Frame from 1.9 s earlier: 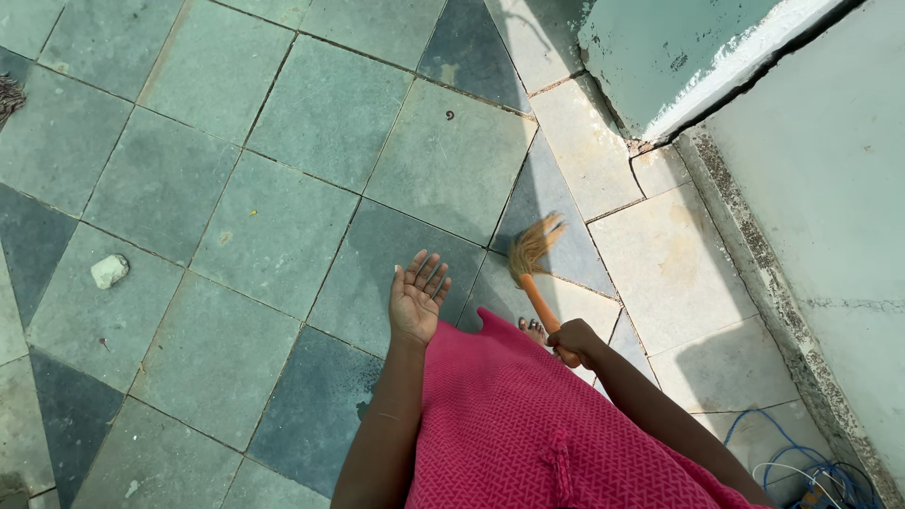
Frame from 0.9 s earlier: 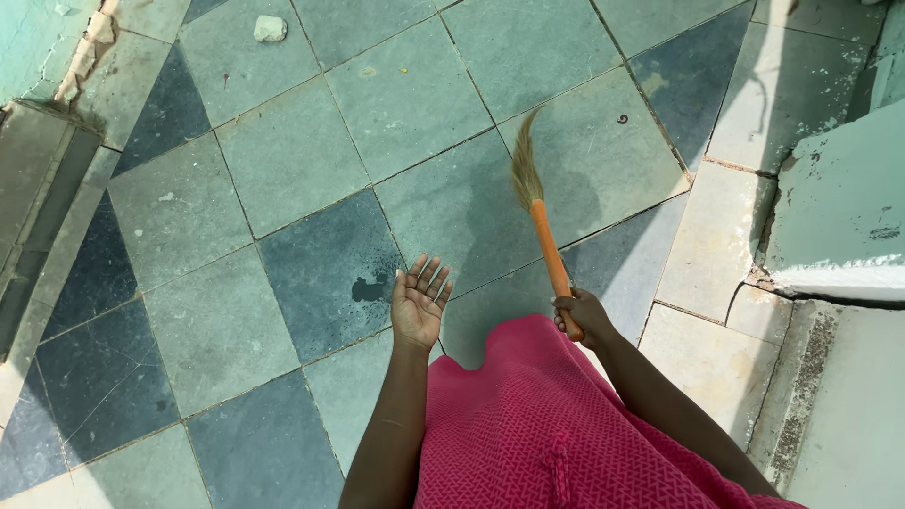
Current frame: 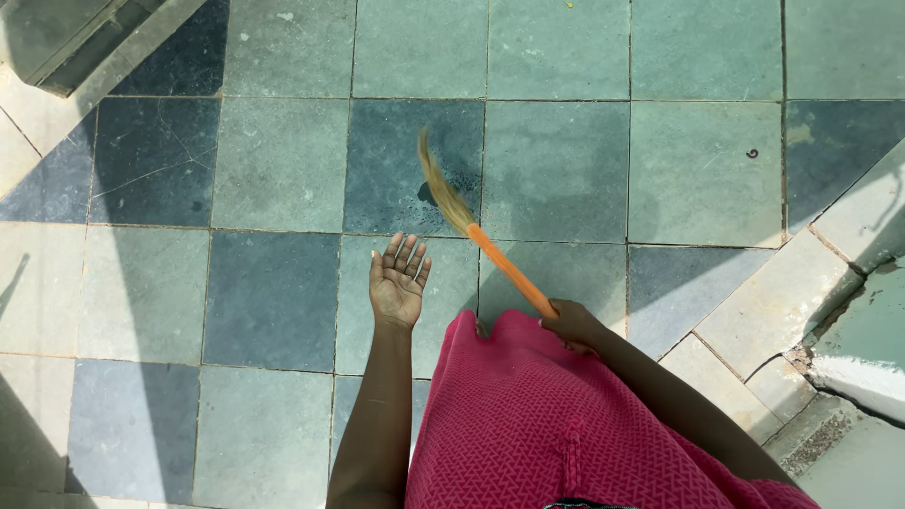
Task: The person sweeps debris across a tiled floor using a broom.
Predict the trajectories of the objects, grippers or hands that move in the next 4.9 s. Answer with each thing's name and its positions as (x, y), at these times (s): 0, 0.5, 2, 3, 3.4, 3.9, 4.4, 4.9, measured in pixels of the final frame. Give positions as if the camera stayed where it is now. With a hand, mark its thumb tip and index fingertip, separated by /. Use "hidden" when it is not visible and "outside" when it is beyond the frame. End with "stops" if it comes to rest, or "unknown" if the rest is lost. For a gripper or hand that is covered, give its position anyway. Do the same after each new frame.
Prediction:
grass broom with orange handle: (484, 242) (503, 261) (609, 252) (536, 179) (453, 283) (455, 179) (472, 183) (396, 193)
left hand: (374, 252)/(400, 236) (345, 311)/(365, 287) (436, 325)/(451, 298) (368, 306)/(384, 280) (324, 287)/(342, 262) (304, 287)/(323, 263) (289, 273)/(307, 249) (301, 216)/(316, 194)
right hand: (543, 322)/(542, 312) (557, 312)/(556, 300) (685, 293)/(676, 276) (570, 250)/(577, 246) (531, 304)/(524, 298) (507, 251)/(512, 246) (511, 223)/(516, 221) (476, 206)/(473, 203)

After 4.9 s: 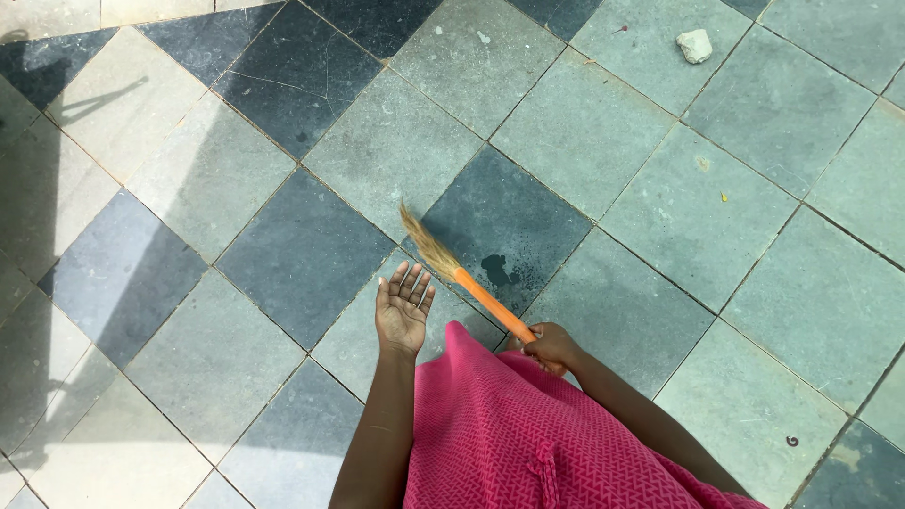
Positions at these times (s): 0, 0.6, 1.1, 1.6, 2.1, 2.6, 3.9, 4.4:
grass broom with orange handle: (468, 283) (583, 216) (574, 243) (477, 210) (564, 157) (494, 172) (497, 87) (564, 47)
left hand: (381, 281)/(406, 267) (409, 255)/(433, 242) (421, 212)/(446, 203) (407, 159)/(434, 155) (374, 124)/(400, 121) (369, 101)/(396, 98) (410, 60)/(432, 54) (389, 47)/(411, 43)
right hand: (527, 348)/(526, 339) (582, 300)/(588, 300) (580, 306)/(585, 307) (520, 273)/(523, 267) (543, 225)/(551, 228) (521, 224)/(522, 223) (541, 147)/(546, 148) (560, 110)/(565, 113)

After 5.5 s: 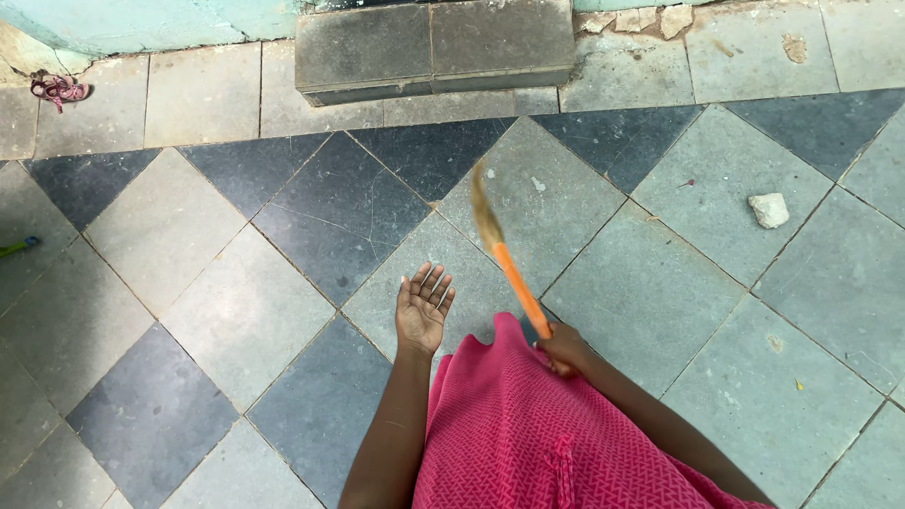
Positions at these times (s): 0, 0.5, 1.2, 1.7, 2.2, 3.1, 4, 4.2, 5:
grass broom with orange handle: (503, 257) (575, 253) (558, 222) (521, 180) (606, 148) (537, 98) (492, 78) (431, 110) (484, 98)
left hand: (404, 280)/(429, 268) (393, 270)/(417, 259) (408, 213)/(431, 202) (450, 172)/(472, 162) (441, 156)/(461, 148) (394, 94)/(418, 91) (374, 65)/(398, 62) (375, 56)/(399, 53) (401, 46)/(424, 47)
right hand: (538, 342)/(542, 338) (573, 322)/(577, 322) (586, 274)/(587, 272) (570, 246)/(575, 242) (599, 208)/(604, 213) (544, 170)/(548, 175) (503, 141)/(508, 149) (473, 140)/(474, 146) (511, 155)/(515, 161)

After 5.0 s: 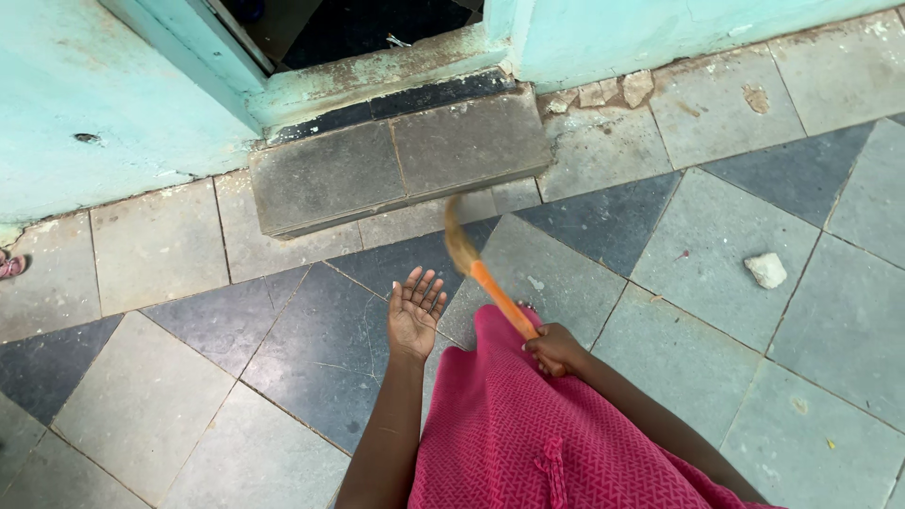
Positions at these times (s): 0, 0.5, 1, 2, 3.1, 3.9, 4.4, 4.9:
grass broom with orange handle: (484, 277) (614, 303) (576, 365) (763, 366) (591, 305) (531, 262) (619, 210) (686, 225)
left hand: (395, 283)/(419, 272) (436, 287)/(461, 279) (512, 293)/(537, 287) (632, 316)/(653, 313) (568, 231)/(592, 228) (505, 195)/(526, 192) (504, 197)/(524, 194) (549, 180)/(568, 174)
right hand: (528, 343)/(531, 344) (612, 375)/(616, 376) (640, 437)/(635, 424) (779, 461)/(782, 458) (644, 369)/(650, 369) (589, 321)/(589, 319) (628, 292)/(631, 294) (694, 283)/(699, 288)

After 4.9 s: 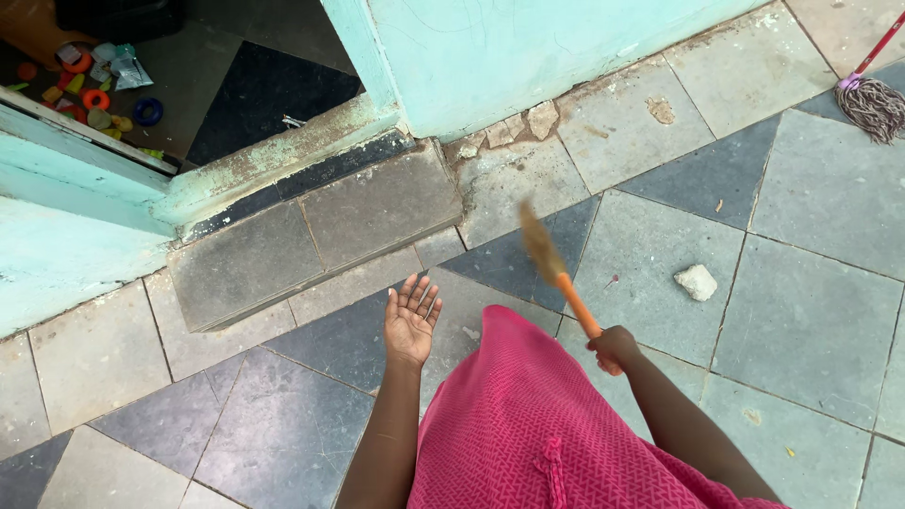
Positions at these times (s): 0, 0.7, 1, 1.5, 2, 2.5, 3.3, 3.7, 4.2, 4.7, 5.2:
grass broom with orange handle: (567, 287) (628, 301) (657, 244) (604, 264) (530, 233) (532, 192) (482, 173) (549, 118) (562, 124) (543, 140) (515, 139)
left hand: (392, 291)/(415, 278) (466, 261)/(487, 250) (477, 256)/(497, 246) (461, 246)/(481, 234) (439, 201)/(461, 193) (403, 171)/(426, 166) (380, 156)/(402, 150) (387, 149)/(407, 143) (411, 124)/(429, 118) (413, 118)/(431, 112) (405, 133)/(426, 129)
right hand: (580, 348)/(588, 350) (669, 362)/(671, 358) (660, 332)/(668, 334) (640, 323)/(642, 320) (585, 295)/(584, 288) (555, 267)/(559, 264) (527, 221)/(529, 221) (541, 183)/(543, 190) (550, 168)/(554, 177) (571, 184)/(575, 188) (544, 199)/(545, 203)

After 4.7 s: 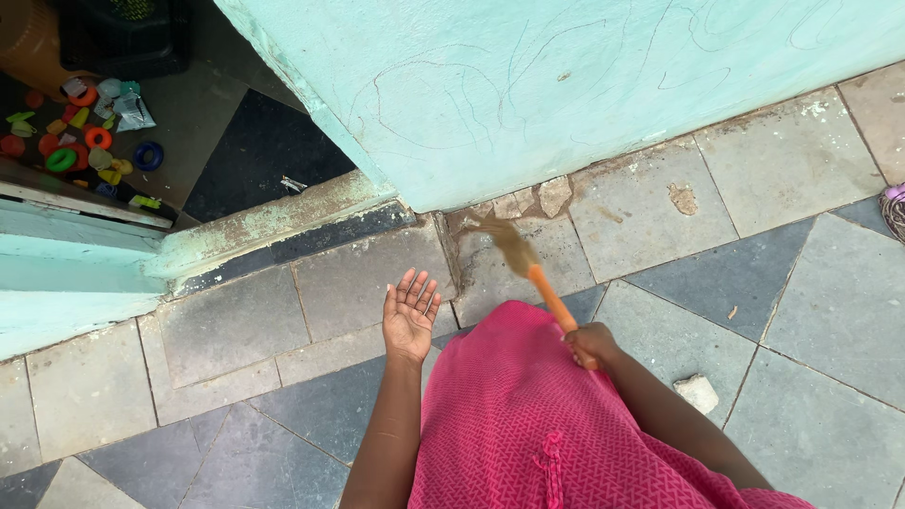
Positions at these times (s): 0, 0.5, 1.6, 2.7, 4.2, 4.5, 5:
grass broom with orange handle: (539, 280) (508, 282) (572, 322) (531, 373) (610, 416) (633, 435) (534, 333)
left hand: (390, 286)/(412, 273) (381, 300)/(406, 288) (373, 306)/(399, 296) (437, 337)/(462, 333) (520, 375)/(543, 375) (505, 325)/(529, 327) (493, 263)/(516, 266)
right hand: (562, 339)/(566, 339) (530, 358)/(531, 357) (566, 385)/(571, 388) (551, 475)/(559, 459) outside outside/(621, 508) (549, 417)/(559, 409)

